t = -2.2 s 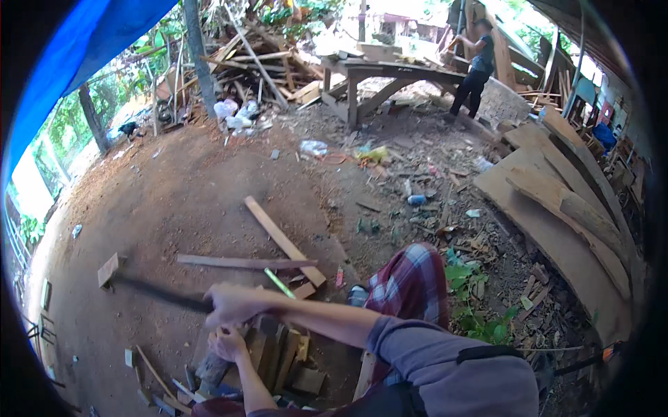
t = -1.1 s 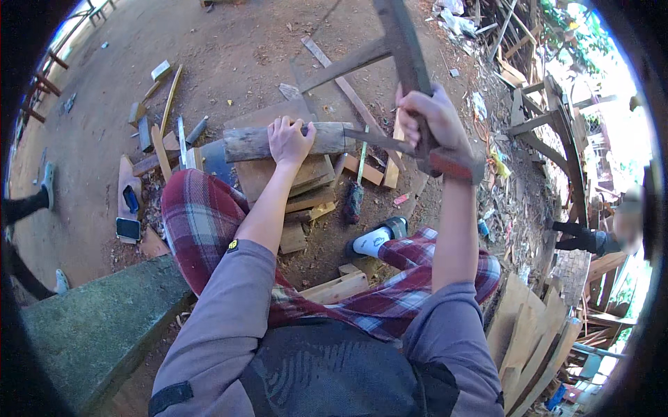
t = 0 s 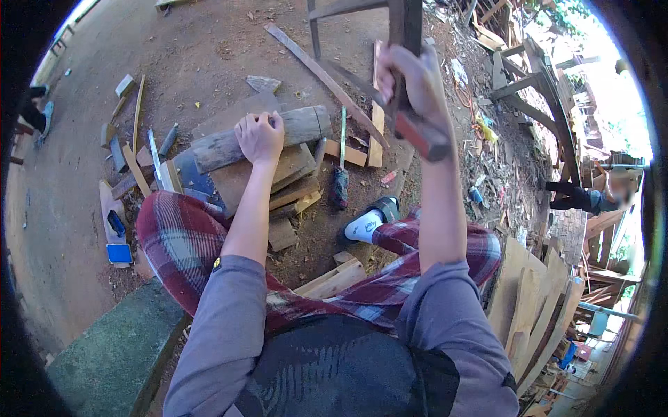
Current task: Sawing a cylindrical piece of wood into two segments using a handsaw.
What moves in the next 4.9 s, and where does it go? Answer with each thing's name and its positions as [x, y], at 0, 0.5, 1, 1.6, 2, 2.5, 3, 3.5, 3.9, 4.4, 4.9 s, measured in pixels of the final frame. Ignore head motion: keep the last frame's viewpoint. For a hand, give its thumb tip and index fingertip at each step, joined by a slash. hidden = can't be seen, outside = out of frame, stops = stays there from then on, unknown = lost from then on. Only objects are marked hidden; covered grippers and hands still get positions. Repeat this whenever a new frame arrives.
wooden frame saw: [376, 26] [383, 87] [351, 83] [352, 78] [334, 70] [352, 79] [315, 96] [329, 97] [340, 114] [367, 172] [363, 148]
weathered rounded piece of wood: [261, 137] [256, 130] stops
left hand: [275, 115]/[268, 119] [265, 106]/[260, 110] [266, 106]/[262, 111] [265, 108]/[261, 113] [287, 109]/[274, 108] unknown
right hand: [383, 56]/[386, 68] [374, 183]/[376, 167] [342, 167]/[344, 151] [334, 157]/[337, 142] [331, 159]/[332, 145] [349, 162]/[348, 144] [325, 169]/[320, 152] [324, 157]/[327, 158] [326, 177]/[335, 180] [355, 252]/[356, 252] [366, 234]/[370, 231]

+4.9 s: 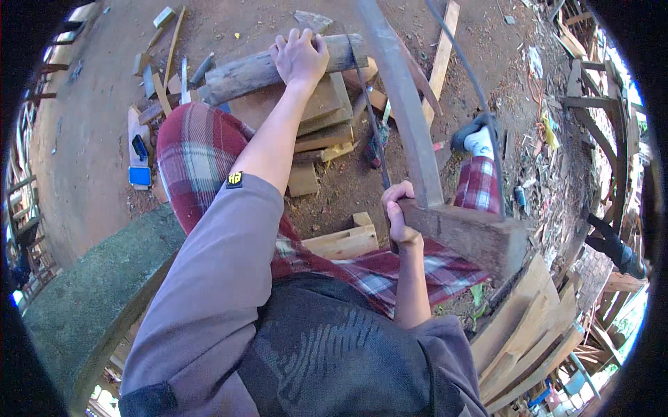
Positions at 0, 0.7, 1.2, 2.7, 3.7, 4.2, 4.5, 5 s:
wooden frame saw: [405, 104] [407, 47] [410, 98] [424, 74] [398, 46] [398, 27] outside outside
weathered rounded piece of wood: [286, 65] [285, 61] [291, 56] [293, 61] [291, 61] [300, 60] [298, 61] [275, 60]
left hand: [321, 39]/[310, 40] [319, 36]/[308, 35] [322, 34]/[305, 34] [323, 38]/[313, 37] [324, 37]/[315, 35] [332, 46]/[323, 41] [325, 42]/[319, 41] [309, 33]/[302, 32]
right hand: [386, 202]/[392, 201] [397, 134]/[401, 138] [388, 226]/[389, 232] [390, 177]/[392, 182] [366, 95]/[367, 99] [369, 94]/[370, 104] [372, 44]/[371, 57] [297, 9]/[320, 22]

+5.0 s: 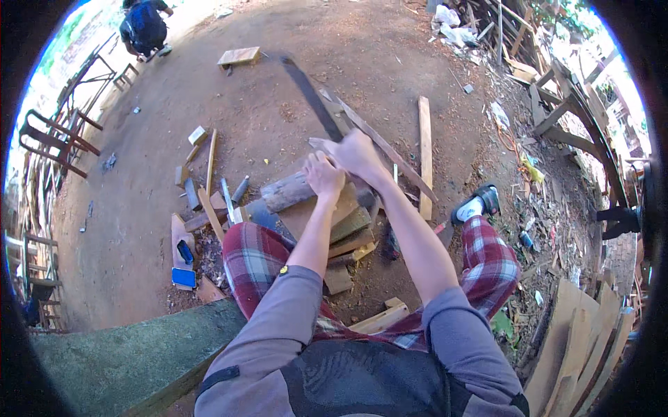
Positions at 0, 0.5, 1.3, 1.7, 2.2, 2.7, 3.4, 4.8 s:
wooden frame saw: [322, 109] [367, 138] [383, 150] [351, 135] [380, 147] [352, 148] [405, 190] [374, 165]
weathered rounded piece of wood: [307, 185] [318, 190] [322, 195] [315, 196] [319, 196] [323, 199] hidden [327, 198]
left hand: [329, 161]/[323, 161] [343, 173]/[335, 169] [352, 188]/[331, 177] [343, 184]/[331, 175] [354, 179]/[333, 168] [352, 183]/[335, 163] unknown
right hand: [326, 147]/[340, 155] [370, 197]/[374, 202] [377, 213]/[385, 217] [368, 221]/[369, 220] [376, 211]/[381, 213] [370, 215]/[371, 213] [420, 290]/[424, 283] [376, 230]/[381, 229]

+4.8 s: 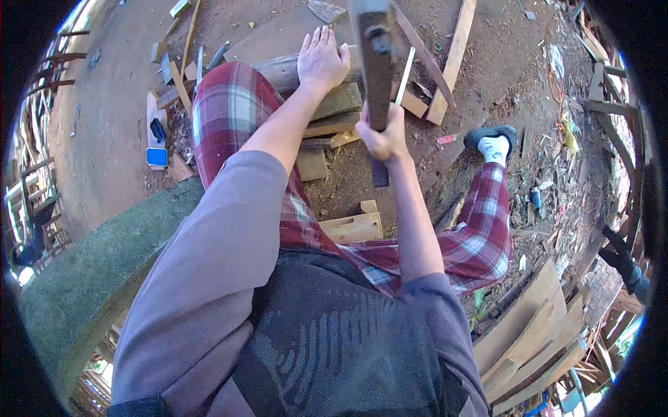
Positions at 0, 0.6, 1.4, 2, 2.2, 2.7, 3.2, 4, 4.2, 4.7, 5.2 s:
wooden frame saw: [373, 36] [421, 65] [429, 59] [397, 20] [404, 16] [485, 102] [469, 87] [411, 31] [407, 24] outside outside
weathered rounded piece of wood: [311, 69] [324, 68] [316, 64] [318, 61] [326, 61] [322, 54] [318, 59] [314, 59] [315, 58] [323, 61] [313, 30]
left hand: [343, 53]/[328, 36] [347, 46]/[331, 28] [339, 38]/[328, 29] [343, 36]/[329, 27] [351, 40]/[336, 27] [348, 32]/[331, 23] [349, 37]/[341, 39] [347, 35]/[339, 29] [348, 35]/[338, 29] [359, 26]/[353, 35] [381, 28]/[369, 22]
right hand: [356, 123]/[364, 122] [385, 161]/[391, 166] [406, 166]/[410, 165] [375, 79]/[380, 84] [379, 84]/[383, 93] [437, 236]/[438, 238] [431, 202]/[434, 201] [380, 86]/[383, 91] [386, 81]/[390, 87] [392, 25]/[397, 42] outside/[432, 18]

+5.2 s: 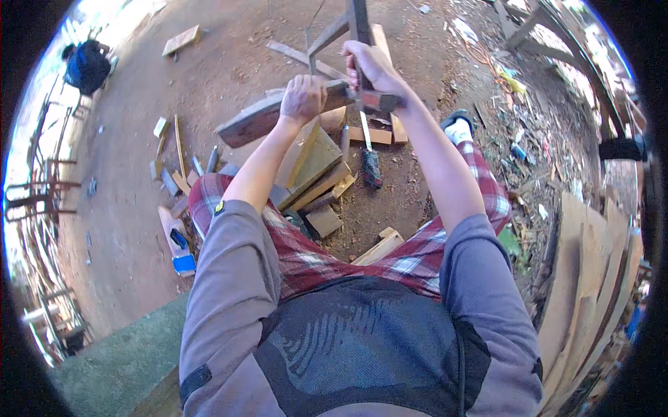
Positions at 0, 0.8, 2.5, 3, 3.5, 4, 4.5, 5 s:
wooden frame saw: [339, 29] [363, 38] [384, 45] [335, 66] [382, 100] [397, 109] [392, 111] [401, 102]
weathered rounded piece of wood: [282, 109] [298, 103] [304, 110] [308, 138] [329, 149] [331, 162] [330, 163] [317, 188]
left hand: [326, 88]/[316, 88] [347, 85]/[340, 80] [346, 114]/[347, 109] [348, 132]/[341, 125] [374, 154]/[369, 145] [370, 161]/[368, 159] [344, 153]/[337, 137] [334, 186]/[336, 183]
right hand: [342, 51]/[351, 63] [379, 69]/[384, 79] [390, 84]/[391, 93] [356, 112]/[365, 122] [399, 158]/[403, 161] [414, 167]/[413, 169] [404, 173]/[406, 178] [403, 152]/[403, 157]

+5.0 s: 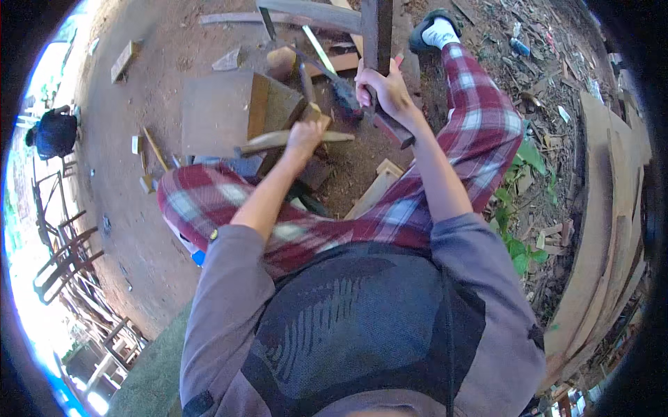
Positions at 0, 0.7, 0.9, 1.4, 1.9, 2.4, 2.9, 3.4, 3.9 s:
wooden frame saw: [334, 18] outside outside [319, 6] stops
weathered rounded piece of wood: [294, 141] [241, 106] [204, 117] [190, 139] [151, 117] [122, 139] [132, 137] [151, 129] [173, 128]
flat plywood board: [221, 113] [221, 113] [221, 113] [221, 113] [221, 113] [221, 113] [221, 113] [230, 112] [238, 117]
left hand: [312, 132]/[313, 129] [257, 100]/[244, 90] [211, 99]/[205, 101] [190, 127]/[183, 120] [167, 117]/[148, 99] [134, 132]/[117, 115] [136, 132]/[128, 115] [159, 118]/[142, 123] [183, 123]/[163, 115]
right hand: [357, 76]/[361, 82] [360, 43]/[365, 42] [346, 24]/[348, 17] [393, 37]/[388, 30] [280, 10]/[279, 12] [104, 132]/[120, 91] [150, 99]/[167, 88] [241, 79]/[254, 60] [267, 93]/[274, 79]

